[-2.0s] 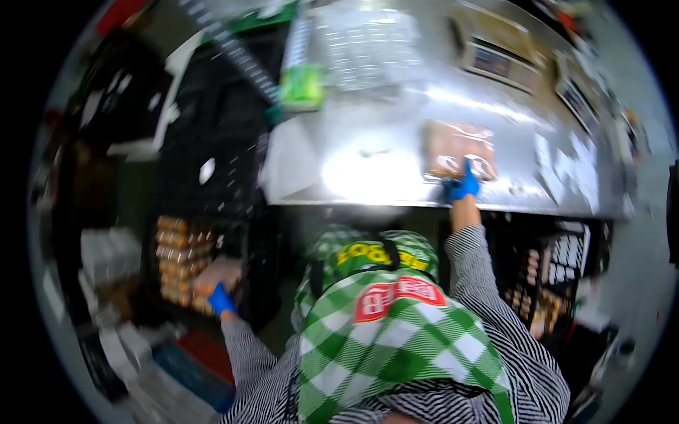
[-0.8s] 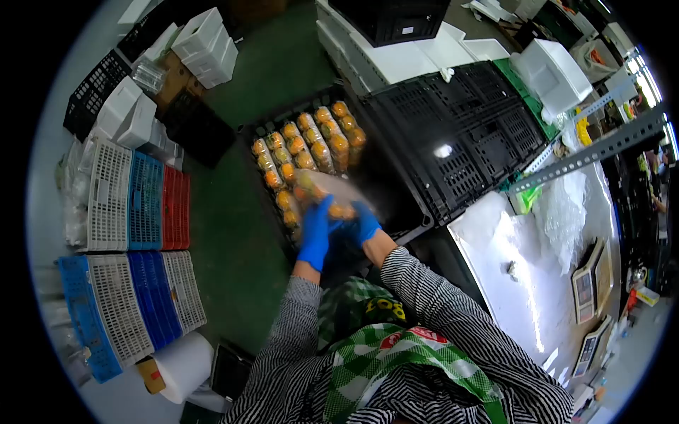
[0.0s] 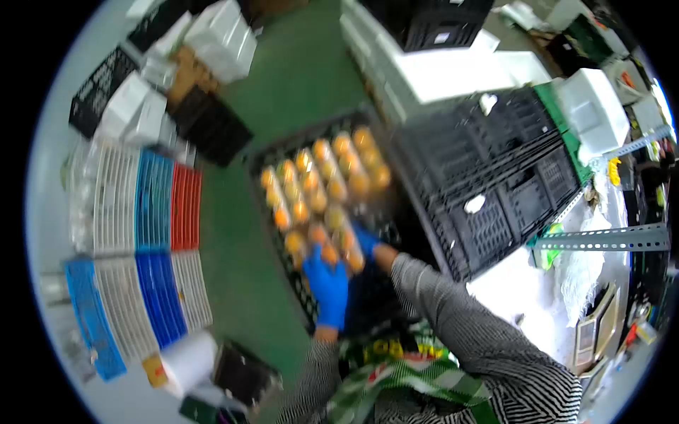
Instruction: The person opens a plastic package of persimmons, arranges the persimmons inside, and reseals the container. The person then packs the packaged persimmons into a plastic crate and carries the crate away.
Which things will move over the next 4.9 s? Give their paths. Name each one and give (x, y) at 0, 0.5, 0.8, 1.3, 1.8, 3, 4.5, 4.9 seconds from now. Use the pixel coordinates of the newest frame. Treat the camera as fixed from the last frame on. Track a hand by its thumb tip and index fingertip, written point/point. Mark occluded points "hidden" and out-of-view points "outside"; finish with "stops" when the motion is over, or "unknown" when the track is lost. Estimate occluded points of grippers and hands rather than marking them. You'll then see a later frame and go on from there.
clear persimmon package: (323, 246) (328, 259) stops
clear persimmon package: (346, 237) (338, 239) (336, 238) (342, 231) (338, 233) hidden hidden (342, 213)
left hand: (336, 263)/(319, 244) (307, 281)/(268, 267) (307, 286)/(266, 271) (304, 282)/(269, 266) (318, 279)/(286, 258) (477, 383)/(492, 373) outside outside
right hand: (349, 222)/(341, 230) (342, 219)/(344, 220) (331, 231)/(350, 224) (331, 245)/(349, 228) (325, 265)/(357, 240) (447, 408)/(458, 402) outside outside

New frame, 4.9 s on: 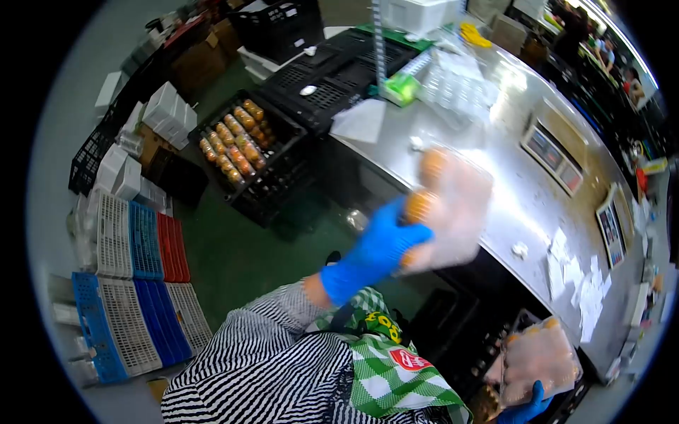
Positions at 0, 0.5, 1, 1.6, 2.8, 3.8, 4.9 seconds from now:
clear persimmon package: (448, 210) (254, 127) (251, 150) (256, 146) (262, 157) stops
clear persimmon package: (539, 363) (315, 114) (227, 112) (244, 118) (280, 155) (264, 139) (271, 140)
left hand: (427, 235)/(429, 209) (237, 120)/(241, 122) (244, 141)/(240, 148) (245, 138)/(239, 142) (225, 154)/(222, 152) (216, 175)/(215, 179) (261, 145)/(258, 134)
right hand: (544, 381)/(543, 375) (321, 117)/(342, 103) (235, 105)/(231, 102) (241, 127)/(237, 134) (278, 134)/(269, 149) (260, 135)/(252, 144) (278, 131)/(272, 141)

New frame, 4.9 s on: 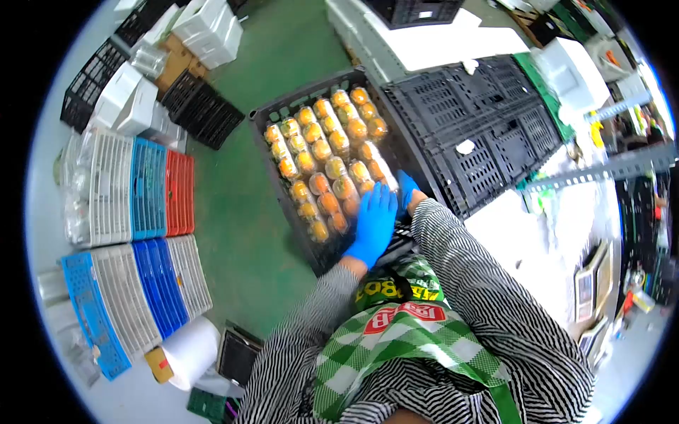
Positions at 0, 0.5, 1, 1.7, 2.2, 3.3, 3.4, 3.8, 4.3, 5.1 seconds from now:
clear persimmon package: (366, 187) (354, 167) hidden hidden (365, 126) stops
clear persimmon package: (379, 170) (394, 173) stops
clear persimmon package: hidden hidden outside (446, 416) outside (411, 81) (426, 84) hidden hidden hidden
left hand: (388, 214)/(389, 193) (382, 200)/(381, 198) (391, 213)/(388, 197) (459, 355)/(464, 349) (421, 244)/(423, 233) (396, 154)/(401, 139) (399, 153)/(405, 136) (430, 156)/(441, 150) (526, 302)/(527, 290) (494, 393)/(486, 393)
right hand: (396, 168)/(382, 174) (400, 224)/(406, 219) (482, 358)/(492, 351) (441, 421)/(446, 423) outside (404, 107)/(415, 86) (422, 116)/(435, 97) (472, 278)/(484, 269) outside outside

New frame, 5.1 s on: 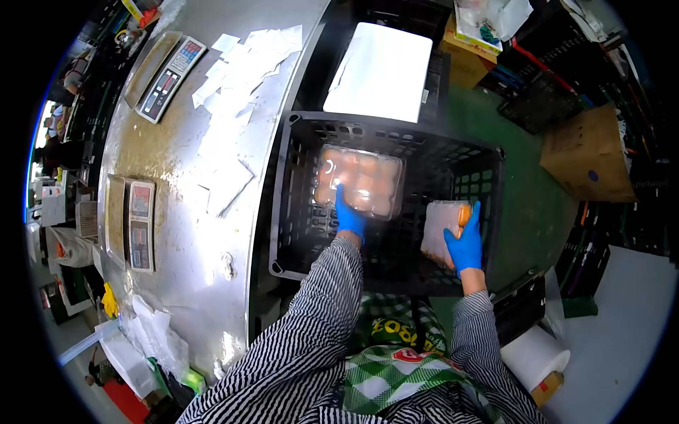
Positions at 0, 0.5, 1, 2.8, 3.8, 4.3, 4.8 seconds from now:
clear persimmon package: (446, 231) (446, 230) (451, 223) hidden outside outside outside
clear persimmon package: (359, 181) (360, 177) (357, 174) hidden outside outside outside
left hand: (341, 186)/(356, 180) (354, 186)/(353, 181) (346, 182)/(341, 182) unknown

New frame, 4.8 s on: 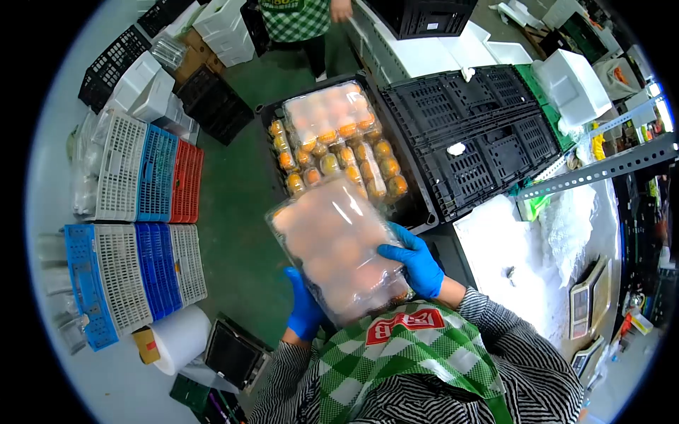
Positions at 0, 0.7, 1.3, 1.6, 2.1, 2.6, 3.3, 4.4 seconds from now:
clear persimmon package: (331, 116) (331, 116) (331, 116) (331, 116) (331, 116) (331, 116) (331, 116) (352, 163)
clear persimmon package: (334, 244) (400, 230) (361, 210) (359, 220) (352, 218) (368, 216) (380, 216) (380, 216)
clear persimmon package: (359, 278) (364, 270) (364, 234) (355, 238) (353, 242) (344, 241) stops
left hand: (285, 267)/(319, 250) (313, 264)/(336, 252) (324, 237)/(331, 235) (344, 246)/(339, 239) (342, 248)/(337, 241) (328, 246)/(322, 241) (252, 215)/(250, 212) (316, 155)/(331, 129)
right hand: (382, 250)/(379, 226) (434, 225)/(427, 219) (383, 189)/(384, 204) (373, 204)/(383, 209) (364, 226)/(361, 208) (395, 220)/(382, 189) (391, 237)/(419, 237) (385, 231)/(403, 243)

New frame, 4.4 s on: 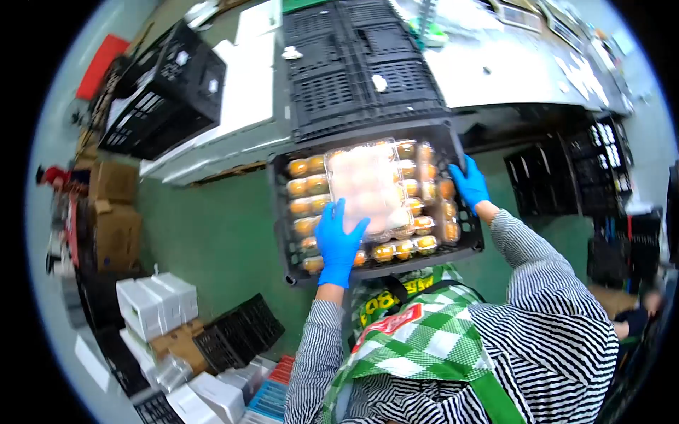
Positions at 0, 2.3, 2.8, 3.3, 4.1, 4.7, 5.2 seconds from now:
black plastic crate: (373, 201) hidden hidden (147, 245) (153, 243) (156, 237) (152, 235)
clear persimmon package: (368, 190) (148, 241) stops

